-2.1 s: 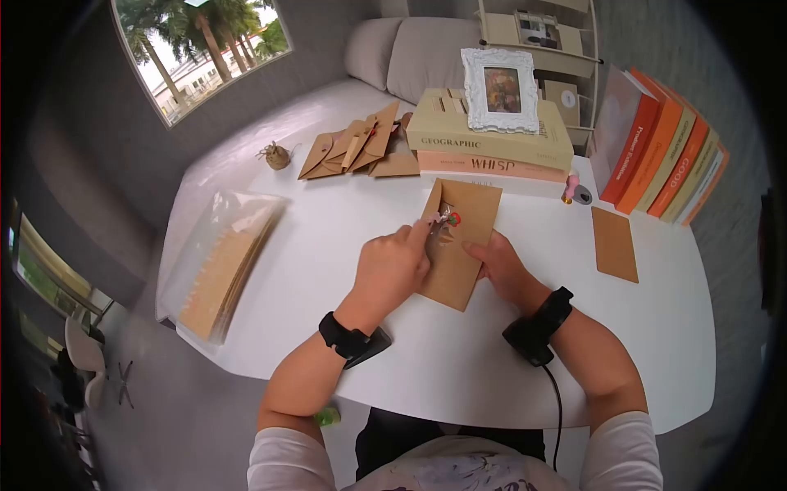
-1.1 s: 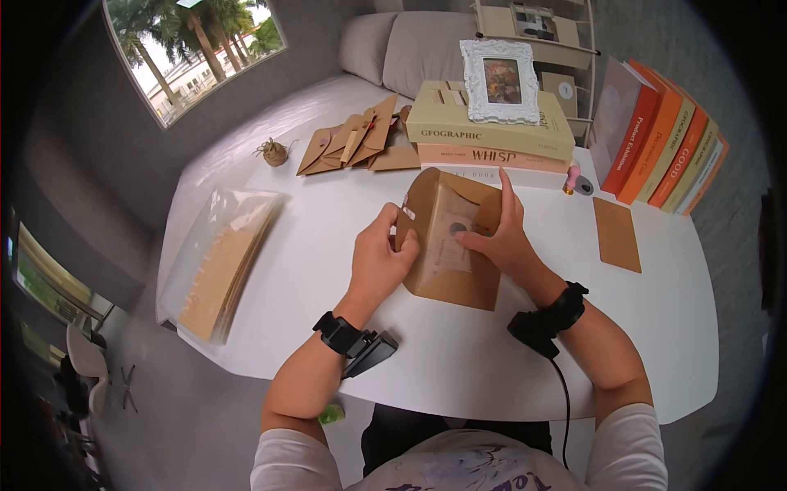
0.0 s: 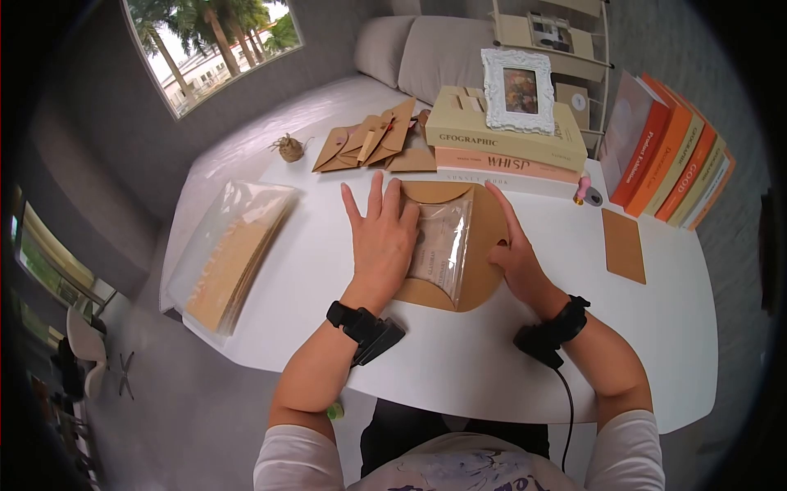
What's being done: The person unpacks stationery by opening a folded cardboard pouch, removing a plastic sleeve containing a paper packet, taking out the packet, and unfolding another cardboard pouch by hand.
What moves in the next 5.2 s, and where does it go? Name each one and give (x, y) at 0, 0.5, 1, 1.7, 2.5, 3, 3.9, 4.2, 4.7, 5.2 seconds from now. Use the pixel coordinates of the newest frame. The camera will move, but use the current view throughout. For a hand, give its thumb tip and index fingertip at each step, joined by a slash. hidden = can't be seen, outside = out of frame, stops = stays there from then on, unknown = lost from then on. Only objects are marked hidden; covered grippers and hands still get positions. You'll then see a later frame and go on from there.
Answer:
brown cardboard pouch with pink ribbon: (445, 245) (442, 243) (498, 256) (499, 266) (496, 282) stops
clear plastic sleeve: (441, 243) (433, 240) (456, 203) (439, 195) (448, 223) (466, 199) (469, 206) stops
printed tan paper packet: (439, 243) (433, 241) (463, 203) (447, 195) (464, 223) (474, 199) (473, 206) (475, 209) (460, 211) (459, 210)
left hand: (409, 227)/(411, 210) (397, 213)/(395, 209) (374, 190)/(374, 204) (369, 192)/(369, 209) (385, 213)/(386, 228) (408, 209)/(427, 194) (405, 201)/(404, 190) (419, 214)/(423, 207) (420, 223)/(421, 220) (413, 215)/(418, 215)
right hand: (495, 255)/(491, 186) (495, 252)/(489, 183) (542, 225)/(528, 184) (508, 236)/(510, 167) (471, 271)/(487, 176) (489, 251)/(499, 164) (505, 241)/(479, 179) (508, 241)/(481, 176) (510, 248)/(479, 181) (524, 240)/(493, 173)

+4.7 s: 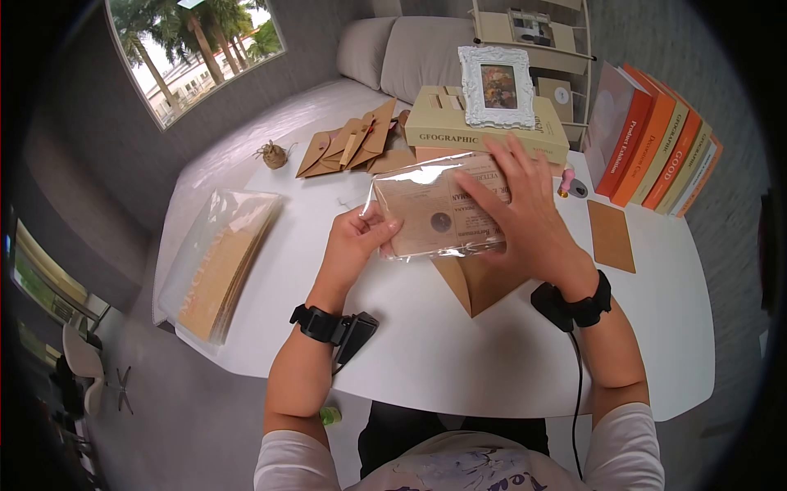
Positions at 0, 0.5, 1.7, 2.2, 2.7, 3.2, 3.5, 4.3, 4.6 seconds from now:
brown cardboard pouch with pink ribbon: (477, 277) (477, 277) (477, 277) (477, 277) (477, 277) (447, 259) (511, 210) (636, 241) (632, 241)
clear plastic sleeve: (443, 206) (448, 207) (502, 189) (555, 236) (535, 246) stops
printed tan paper packet: (440, 210) (439, 208) (378, 212) (376, 213) (369, 206) (379, 217) stops
left hand: (400, 223)/(402, 220) (394, 216)/(399, 216) (347, 218)/(339, 209) (341, 219)/(334, 199) (339, 211)/(339, 207) (342, 212)/(340, 216) (354, 209)/(356, 209) (367, 223)/(369, 228) (358, 221)/(359, 221)
right hand: (493, 244)/(456, 179) (507, 235)/(470, 170) (565, 230)/(559, 166) (567, 288)/(586, 229) (526, 259)/(537, 228) (498, 248)/(503, 256) (570, 205)/(565, 221) (664, 243)/(659, 247) (662, 235)/(677, 212)

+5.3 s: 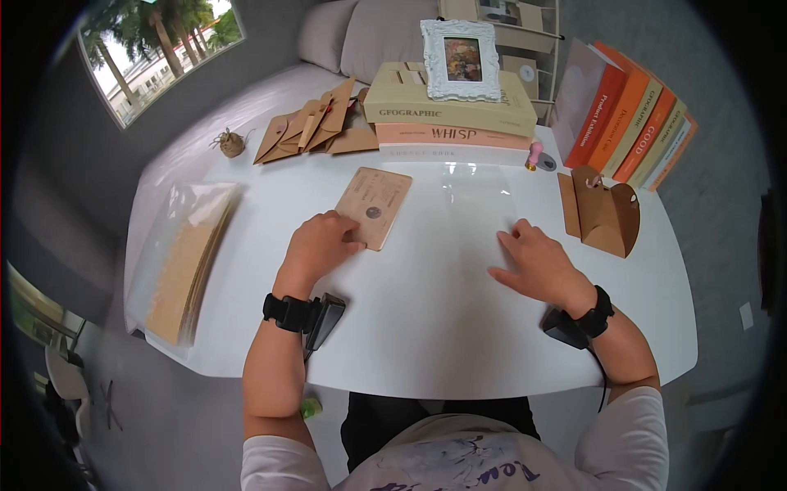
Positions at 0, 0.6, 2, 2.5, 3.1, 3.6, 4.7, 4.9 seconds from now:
brown cardboard pouch with pink ribbon: (606, 214) (606, 214) (606, 214) (606, 214) (606, 214) (627, 212) (641, 219) (641, 219)
clear plastic sleeve: (480, 218) (474, 219) (426, 220) (353, 221) stops
printed tan paper packet: (371, 207) (371, 205) (326, 298) (380, 333) (475, 246) (477, 203) (488, 214) (492, 214)
plain brown card: (569, 205) (569, 205) (569, 205) (569, 205) (569, 205) (569, 205) (599, 200) (567, 204)
left hand: (356, 251)/(356, 229) (358, 255)/(357, 227) (336, 364)/(311, 322) (358, 395)/(364, 356) (465, 320)/(448, 277) (477, 255)/(457, 237) (472, 271)/(468, 251) (477, 273)/(471, 251)
right hand: (501, 271)/(512, 246) (483, 259)/(488, 220) (446, 265)/(451, 219) (372, 241)/(378, 209) (568, 260)/(566, 223) (605, 241)/(612, 228) (598, 224)/(595, 216) (569, 223)/(567, 212)

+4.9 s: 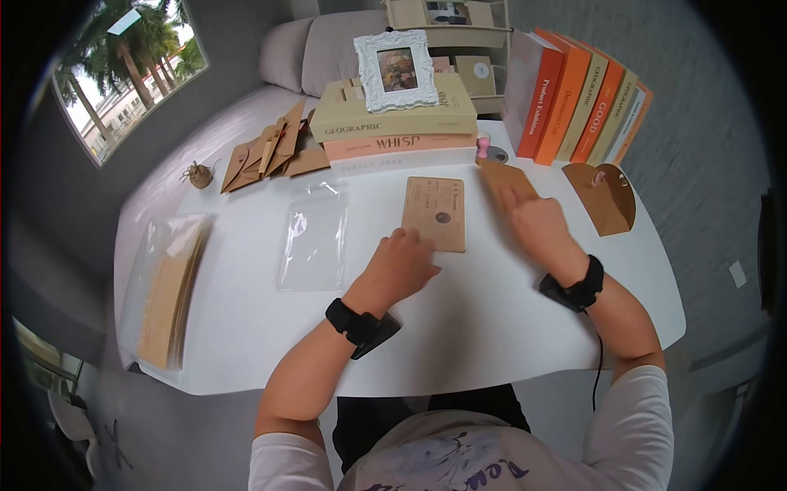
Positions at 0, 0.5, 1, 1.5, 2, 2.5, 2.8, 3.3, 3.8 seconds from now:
printed tan paper packet: (434, 214) (410, 208) (479, 215) (465, 194) stops
plain brown card: (510, 193) (445, 206) (435, 209) (429, 207) (436, 200) stops
brown cardboard pouch with red seal: (287, 137) (287, 137) (287, 137) (287, 137) (286, 136) (281, 134) (267, 146) (301, 186) (348, 183)
left hand: (431, 272)/(423, 252) (449, 271)/(450, 256) (383, 271)/(386, 247) (242, 187)/(235, 178) (263, 160)/(260, 146) (259, 156)/(257, 154) (227, 147)/(223, 152) (247, 193)/(248, 198) (288, 205)/(278, 197)
right hand: (518, 211)/(516, 201) (449, 233)/(444, 215) (437, 247)/(421, 225) (448, 257)/(441, 214) (446, 246)/(444, 211) (449, 250)/(441, 212) (426, 241)/(420, 196) (339, 219)/(366, 183) (380, 185)/(396, 151)

